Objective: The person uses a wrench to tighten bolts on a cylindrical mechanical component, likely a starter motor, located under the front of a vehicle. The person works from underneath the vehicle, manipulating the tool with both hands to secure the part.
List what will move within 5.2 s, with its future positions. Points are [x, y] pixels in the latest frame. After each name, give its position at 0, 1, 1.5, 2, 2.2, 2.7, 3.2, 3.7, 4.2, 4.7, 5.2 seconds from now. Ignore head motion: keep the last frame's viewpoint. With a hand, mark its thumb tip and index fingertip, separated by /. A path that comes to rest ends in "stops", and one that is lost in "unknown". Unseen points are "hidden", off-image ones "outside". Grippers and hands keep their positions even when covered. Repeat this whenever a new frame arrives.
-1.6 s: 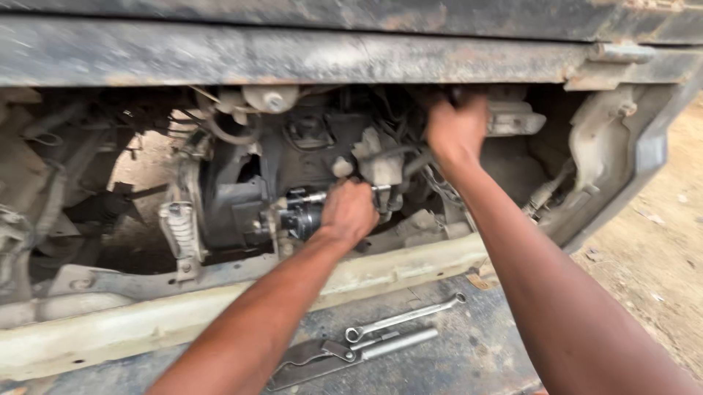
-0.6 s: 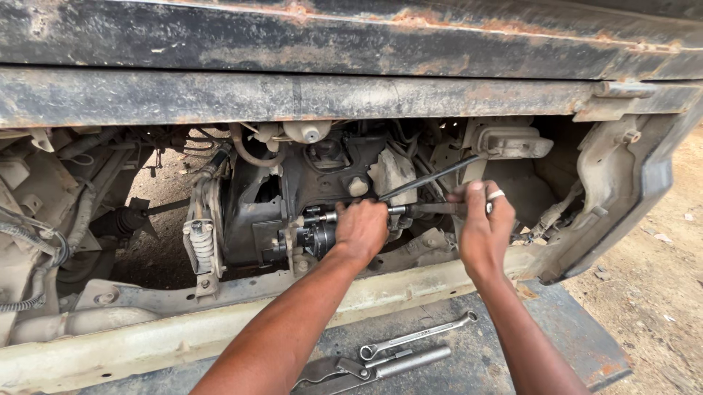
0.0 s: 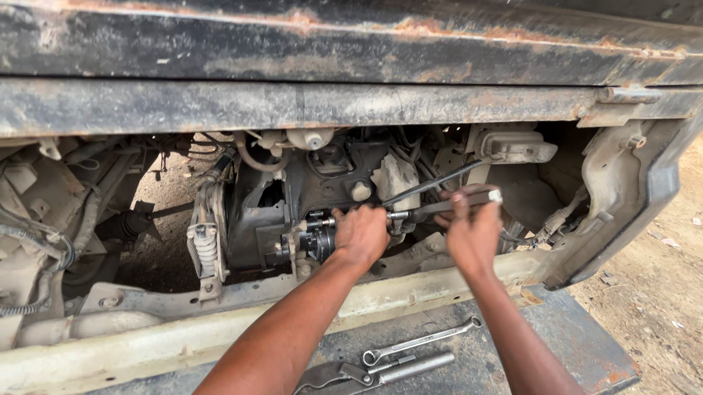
ratchet wrench: [450, 204] [443, 250] [443, 251] [439, 248] [440, 247] [441, 247] [441, 244] [441, 240] [444, 240] [454, 210] [456, 224]
chrome socket extension bar: [335, 221] [337, 219] [336, 220] [331, 221] [331, 221] [352, 219] [353, 219] [352, 218] [352, 219] [378, 218] [358, 222]
left hand: [378, 231]/[383, 226] [375, 234]/[377, 229] [372, 229]/[375, 231] [370, 223]/[373, 223] [369, 222]/[373, 221] [409, 248]/[392, 211] [411, 240]/[397, 224] [412, 229]/[397, 223] [392, 228]/[396, 226] [414, 244]/[424, 236] [397, 239]/[406, 228]
right hand: [452, 194]/[458, 193] [442, 274]/[459, 282] [441, 282]/[445, 281] [458, 261]/[458, 246] [466, 252]/[463, 240] [455, 249]/[455, 232] [457, 245]/[448, 249] [464, 232]/[458, 258] [471, 229]/[457, 249] [495, 121]/[487, 161] [507, 174]/[501, 197]

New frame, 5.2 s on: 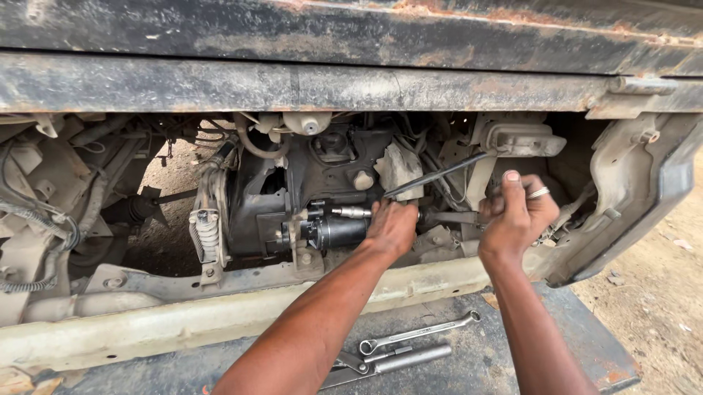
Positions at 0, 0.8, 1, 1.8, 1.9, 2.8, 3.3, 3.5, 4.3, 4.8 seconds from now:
ratchet wrench: [459, 217] [451, 191] [447, 186] [450, 190] [453, 194] [437, 180] [436, 177] [439, 179] [457, 189] [457, 193]
chrome socket extension bar: [362, 213] [357, 209] [360, 207] [355, 209] [355, 209] [358, 209] [355, 209] [358, 211] [349, 210] [405, 213]
left hand: [401, 231]/[410, 220] [395, 225]/[400, 220] [396, 226]/[402, 224] [398, 218]/[398, 219] [397, 220]/[399, 220] [418, 220]/[399, 210] [415, 233]/[403, 221] [419, 236]/[401, 220] [381, 226]/[384, 217] [393, 222]/[393, 221]
right hand: [514, 167]/[507, 191] [486, 135]/[487, 155] [479, 131]/[482, 156] [482, 137]/[472, 156] [491, 139]/[479, 154] [443, 124]/[451, 109] [432, 116]/[447, 99] [436, 113]/[445, 99] [448, 195]/[469, 177] [463, 183]/[473, 179]

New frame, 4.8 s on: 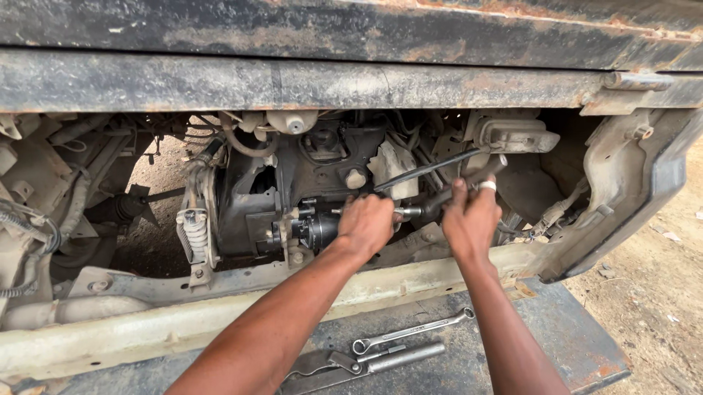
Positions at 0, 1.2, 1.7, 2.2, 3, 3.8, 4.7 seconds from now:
ratchet wrench: [453, 191] [464, 197] [454, 198] [448, 195] [436, 198] stops
chrome socket extension bar: [400, 211] [403, 238] [394, 235] [391, 234] [391, 234] [389, 232] [387, 227]
left hand: [387, 220]/[387, 219] [298, 210]/[313, 207] [282, 236]/[303, 231] [280, 232]/[301, 228] [281, 225]/[298, 209] stops
right hand: [459, 181]/[469, 177] [461, 191]/[485, 178] [446, 190]/[461, 190] [439, 191]/[445, 190] [431, 186]/[443, 197] [428, 189]/[438, 197] [433, 188]/[449, 209]

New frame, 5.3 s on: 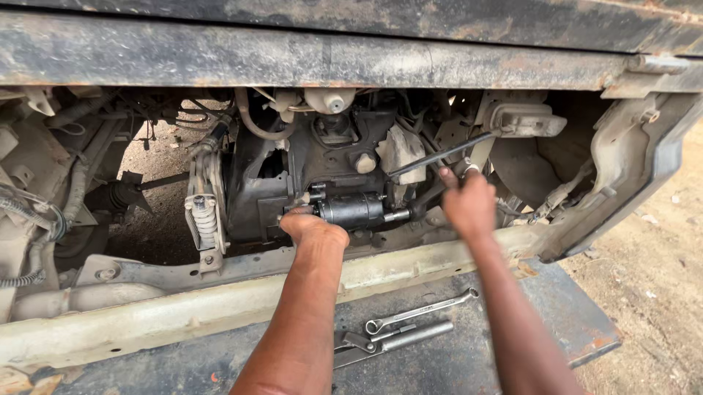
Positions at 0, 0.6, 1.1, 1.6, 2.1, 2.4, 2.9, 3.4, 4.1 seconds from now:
ratchet wrench: [442, 187] [454, 192] [465, 187] [457, 175] [491, 203] [478, 219] [493, 224] stops
chrome socket extension bar: [395, 216] [402, 221] [399, 224] [401, 215] [401, 221] [401, 224] [384, 227] [387, 222] [380, 231]
right hand: [439, 172]/[452, 185] [464, 169]/[471, 176] [465, 169]/[470, 167] [444, 164]/[450, 156] [513, 183]/[528, 177] [486, 201]/[492, 180] [401, 230]/[404, 216] [391, 230]/[393, 219] [377, 237]/[393, 216]

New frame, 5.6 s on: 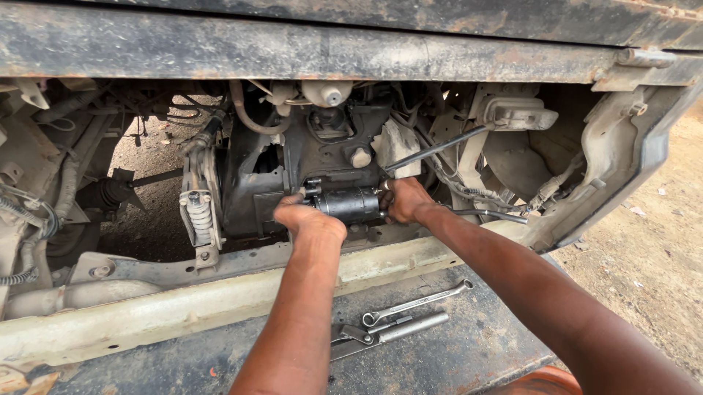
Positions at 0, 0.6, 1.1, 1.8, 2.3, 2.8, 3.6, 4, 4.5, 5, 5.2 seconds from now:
ratchet wrench: [483, 213] [483, 213] [483, 213] [483, 213] [483, 213] [483, 213] [483, 213] [483, 213] [466, 212] [458, 192] [462, 205]
left hand: [296, 191]/[306, 183] [299, 192]/[309, 188] [297, 191]/[312, 185] [296, 191]/[308, 186] [295, 192]/[307, 186] [292, 191]/[306, 185] [291, 191]/[307, 186] [294, 193]/[308, 183] [335, 197]/[339, 197] [392, 225]/[393, 214] [393, 215]/[399, 206]
right hand: [391, 214]/[381, 198] [384, 221]/[381, 199] [389, 222]/[375, 172] [389, 218]/[374, 169] [386, 219]/[373, 173] [384, 218]/[377, 182] [381, 224]/[372, 184] [389, 220]/[376, 192] [461, 216]/[485, 207] [467, 198]/[482, 201] [455, 206]/[470, 194]

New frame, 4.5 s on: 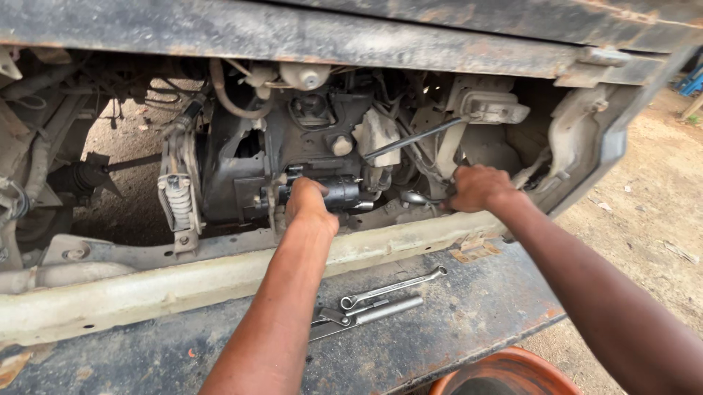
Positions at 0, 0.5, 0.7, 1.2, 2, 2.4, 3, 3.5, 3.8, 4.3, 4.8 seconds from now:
ratchet wrench: [442, 202] [432, 183] [434, 195] [423, 186] [407, 189] [413, 206] [410, 173] [406, 165] [403, 167] [411, 166] [400, 179]
left hand: [317, 186]/[321, 186] [372, 214]/[373, 204] [373, 205]/[380, 197] [372, 200]/[379, 192] [370, 201]/[381, 189] [370, 201]/[379, 190] [369, 203]/[377, 189] [375, 202]/[380, 186] [374, 207]/[377, 188] [370, 203]/[374, 191] [372, 201]/[381, 185]
right hand: [438, 207]/[460, 198] [443, 189]/[457, 192] [432, 196]/[446, 186] [430, 202]/[435, 198] [415, 199]/[419, 182] [408, 209]/[410, 212] [409, 158]/[406, 172] [423, 131]/[411, 145] [412, 127]/[414, 145] [413, 121]/[425, 134] [402, 187]/[414, 179]

